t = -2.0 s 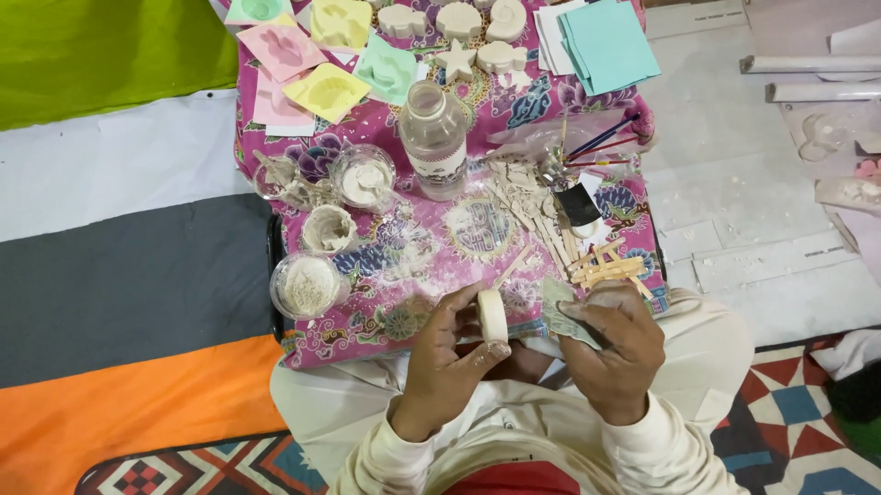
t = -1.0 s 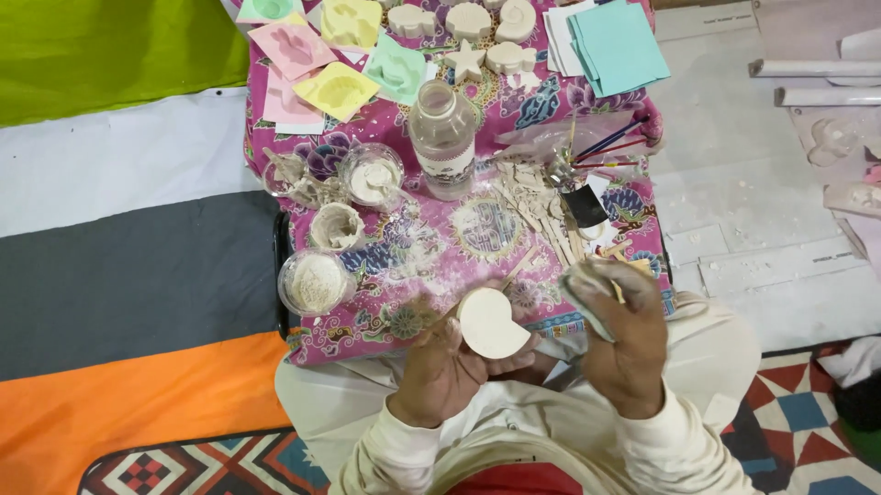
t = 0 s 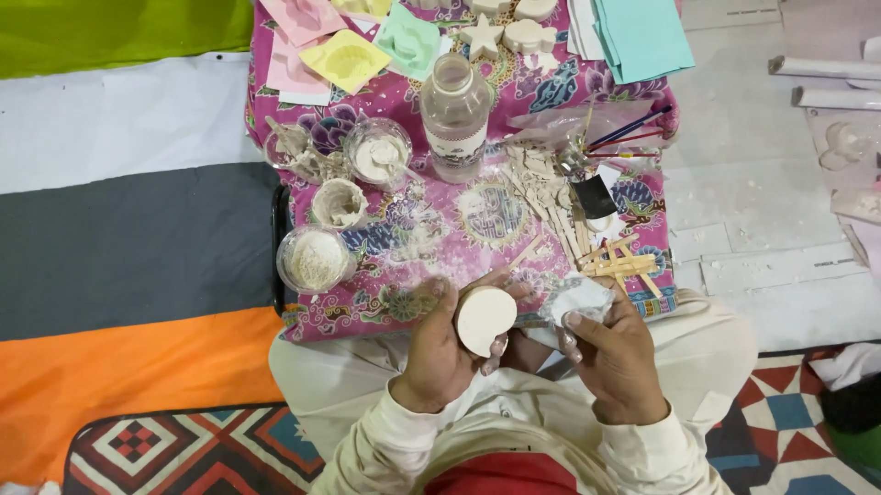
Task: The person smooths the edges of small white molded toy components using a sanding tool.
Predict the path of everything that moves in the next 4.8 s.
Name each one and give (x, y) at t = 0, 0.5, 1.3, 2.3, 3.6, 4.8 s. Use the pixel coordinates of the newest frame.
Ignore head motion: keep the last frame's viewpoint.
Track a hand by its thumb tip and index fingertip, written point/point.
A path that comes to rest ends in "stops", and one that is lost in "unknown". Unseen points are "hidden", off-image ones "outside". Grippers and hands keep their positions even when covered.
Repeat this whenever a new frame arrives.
white spiral shell plaster cast: (486, 319) (501, 313) (505, 324) (483, 316) (456, 297) (479, 324)
folded gray sandpaper piece: (577, 304) (540, 335) (590, 276) (581, 305) (556, 292) (537, 308)
left hand: (447, 283)/(503, 269) (474, 302)/(509, 277) (475, 306)/(516, 288) (496, 338)/(458, 306) (458, 298)/(457, 262) (472, 354)/(465, 278)
right hand: (572, 319)/(582, 277) (553, 363)/(540, 327) (608, 305)/(587, 255) (585, 324)/(591, 291) (544, 309)/(563, 268) (545, 324)/(542, 304)

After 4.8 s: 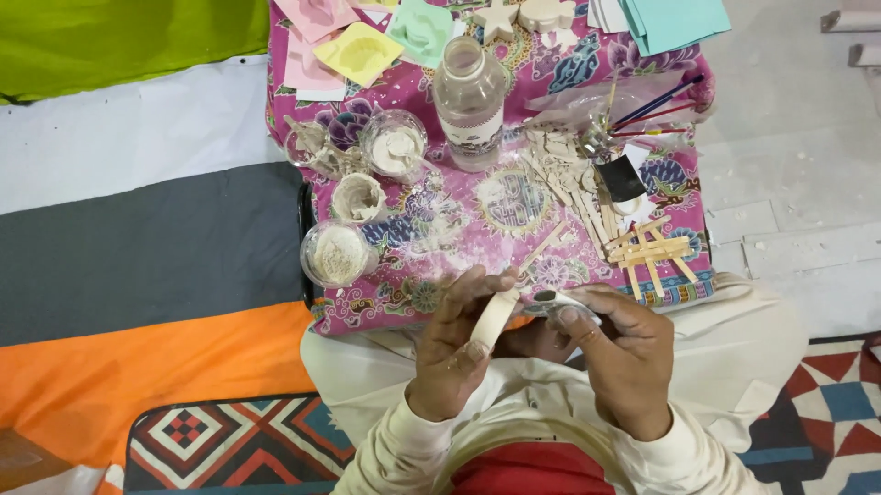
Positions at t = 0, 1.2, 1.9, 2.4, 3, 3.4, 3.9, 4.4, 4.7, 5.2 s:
white spiral shell plaster cast: (494, 318) (510, 329) (503, 324) (503, 319) (484, 263) (503, 267) (516, 279) (499, 286) stops
folded gray sandpaper piece: (557, 301) (531, 299) (520, 331) (520, 322) (562, 275) (559, 255) (547, 276) (508, 291) (514, 282) (581, 244)
left hand: (486, 349)/(480, 271) (510, 355)/(511, 301) (505, 353)/(505, 293) (505, 361)/(504, 292) (451, 269)/(474, 239) (489, 283)/(481, 231) (524, 315)/(504, 251) (509, 327)/(502, 255) (502, 322)/(497, 250) (472, 308)/(480, 239)
right hand: (565, 318)/(563, 297) (547, 329)/(546, 307) (530, 371)/(522, 355) (538, 369)/(527, 343) (559, 286)/(561, 267) (559, 251)/(557, 240) (540, 290)/(536, 258) (529, 326)/(514, 298) (530, 308)/(520, 281) (591, 267)/(585, 229)

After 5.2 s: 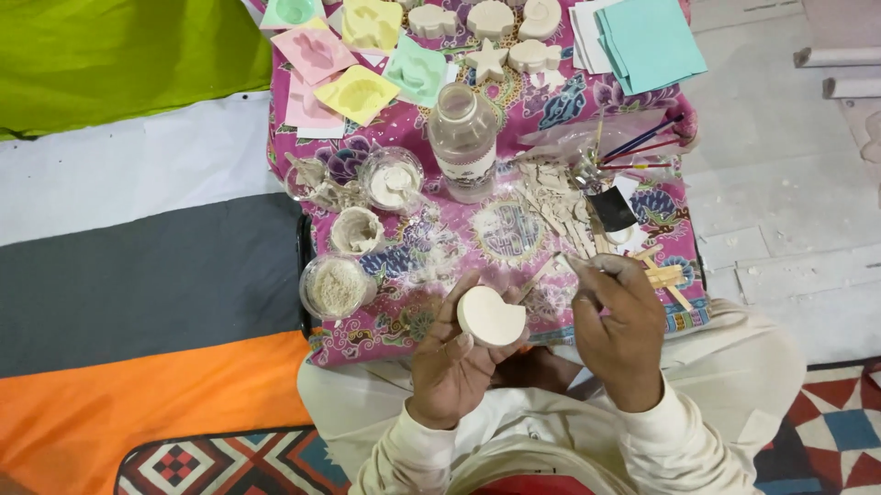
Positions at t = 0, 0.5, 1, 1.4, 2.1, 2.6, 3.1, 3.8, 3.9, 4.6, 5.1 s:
white spiral shell plaster cast: (490, 318) (488, 306) (492, 313) (494, 319) (508, 328) (510, 337) (518, 336) (499, 322) (493, 327) (500, 327) (490, 331)
folded gray sandpaper piece: (573, 274) (548, 294) (538, 304) (546, 298) (531, 312) (532, 334) (545, 324) (534, 315) (516, 319) (525, 315) (505, 333)
left hand: (470, 338)/(477, 271) (469, 308)/(470, 289) (496, 323)/(480, 297) (505, 337)/(492, 303) (523, 343)/(516, 309) (521, 340)/(520, 318) (528, 351)/(509, 323) (517, 335)/(482, 324) (506, 343)/(485, 319) (515, 339)/(496, 315) (511, 340)/(503, 313)
right hand: (584, 296)/(575, 260) (561, 308)/(547, 293) (512, 324)/(520, 289) (553, 314)/(563, 286) (551, 338)/(538, 307) (553, 333)/(527, 325) (565, 336)/(549, 309) (554, 340)/(539, 302) (542, 355)/(521, 320) (544, 339)/(528, 311) (529, 355)/(510, 331)

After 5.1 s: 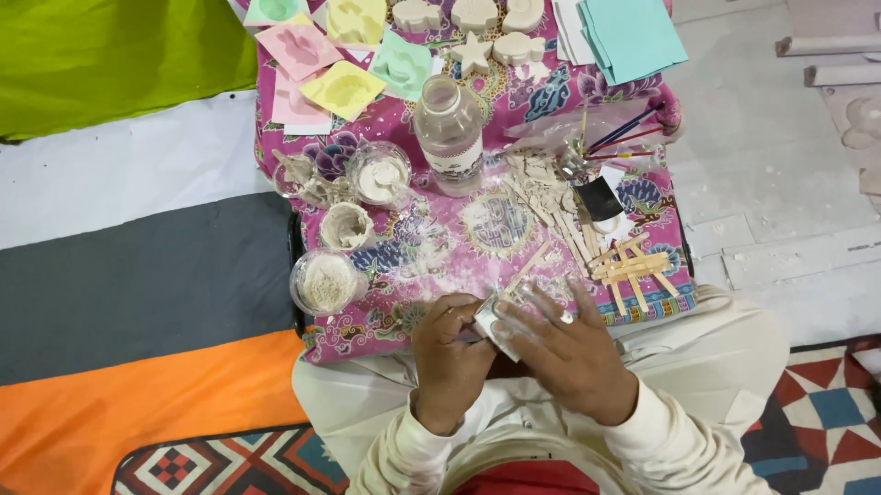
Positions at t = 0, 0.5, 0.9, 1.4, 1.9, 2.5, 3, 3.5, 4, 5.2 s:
folded gray sandpaper piece: (496, 327) (516, 306) (495, 321) (511, 312) (505, 361) (468, 444) (494, 350) (507, 331) (551, 294) (504, 329)
left hand: (501, 334)/(492, 307) (506, 334)/(492, 308) (490, 341)/(482, 317) (501, 339)/(488, 309) (493, 331)/(470, 311) (491, 366)/(470, 315) (482, 338)/(476, 316) (496, 342)/(477, 319) (496, 338)/(467, 322) (492, 344)/(477, 329)
right hand: (519, 348)/(499, 325) (528, 339)/(520, 305) (520, 339)/(501, 320) (531, 335)/(517, 306) (529, 381)/(510, 364) (486, 474)/(463, 456) (506, 382)/(494, 352) (520, 349)/(508, 327) (565, 316)/(558, 286) (523, 360)/(514, 351)

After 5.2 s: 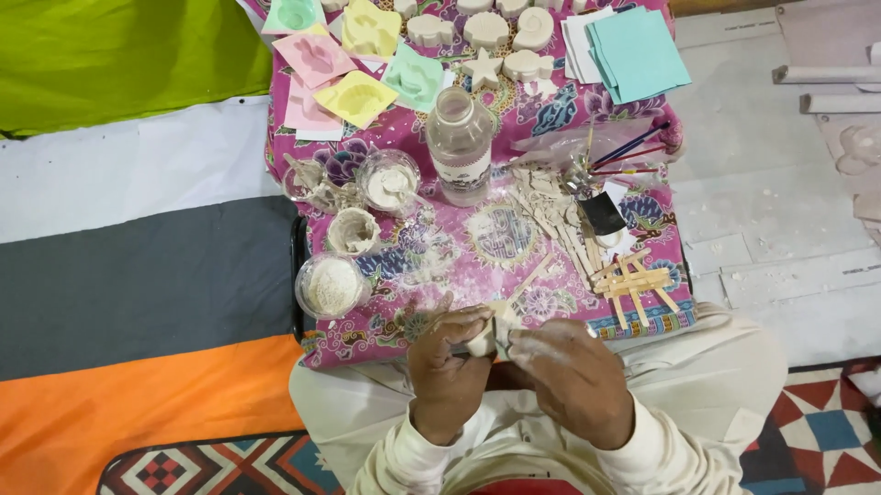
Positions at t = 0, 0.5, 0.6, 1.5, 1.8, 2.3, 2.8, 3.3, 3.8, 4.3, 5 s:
white spiral shell plaster cast: (482, 337) (471, 320) (469, 320) (481, 312) (486, 297) (493, 315) (501, 307) (496, 306) (500, 307) (502, 316) (504, 327)
folded gray sandpaper piece: (505, 330) (578, 298) (572, 299) (571, 314) (582, 313) (570, 309) (538, 314) (516, 317) (517, 320) (532, 312) (545, 314)
left hand: (492, 345)/(479, 330) (486, 339)/(464, 307) (477, 342)/(450, 314) (478, 332)/(465, 296) (442, 301)/(477, 267) (456, 313)/(477, 279) (483, 318)/(500, 279) (480, 315)/(497, 281) (489, 324)/(500, 282) (504, 337)/(505, 284) (507, 348)/(504, 301)
right hand: (523, 361)/(515, 352) (574, 306)/(569, 285) (568, 312)/(564, 297) (575, 315)/(580, 288) (575, 320)/(590, 285) (574, 313)/(577, 285) (543, 313)/(549, 301) (524, 313)/(527, 309) (522, 315)/(527, 309) (538, 302)/(540, 300) (544, 299)/(550, 304)

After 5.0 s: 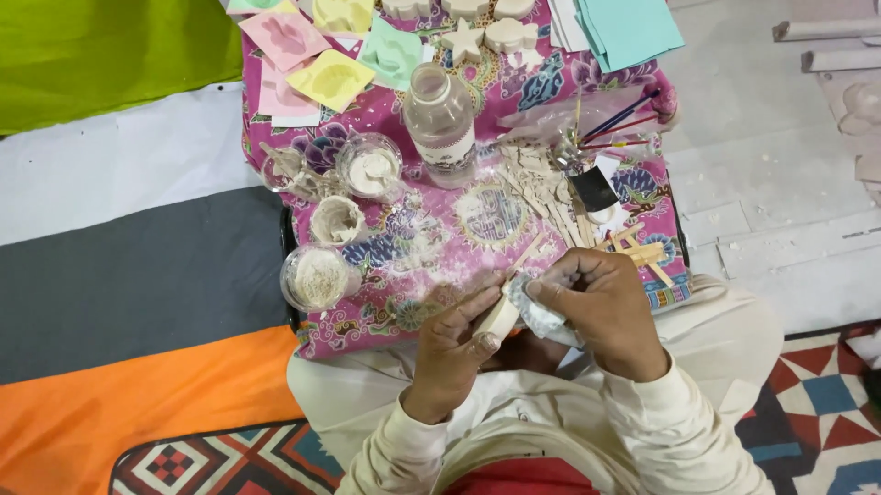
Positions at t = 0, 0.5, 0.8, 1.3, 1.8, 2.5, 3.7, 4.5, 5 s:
white spiral shell plaster cast: (497, 320) (489, 305) (479, 298) (486, 320) (490, 328) (494, 314) (459, 240) (465, 165) (477, 129)
folded gray sandpaper piece: (537, 307) (561, 268) (564, 285) (546, 297) (521, 314) (488, 398) (557, 272) (550, 191) (550, 127)
left hand: (500, 342)/(496, 293) (462, 320)/(482, 285) (469, 330)/(474, 275) (505, 335)/(489, 308) (512, 341)/(487, 319) (509, 333)/(480, 313) (437, 254)/(432, 229) (451, 175)/(460, 120) (476, 161)/(467, 96)
right hand: (535, 292)/(541, 297) (578, 257)/(590, 241) (577, 297)/(579, 267) (548, 316)/(553, 294) (538, 327)/(530, 312) (519, 435)/(502, 413) (555, 288)/(565, 247) (544, 202)/(546, 183) (556, 139)/(553, 114)

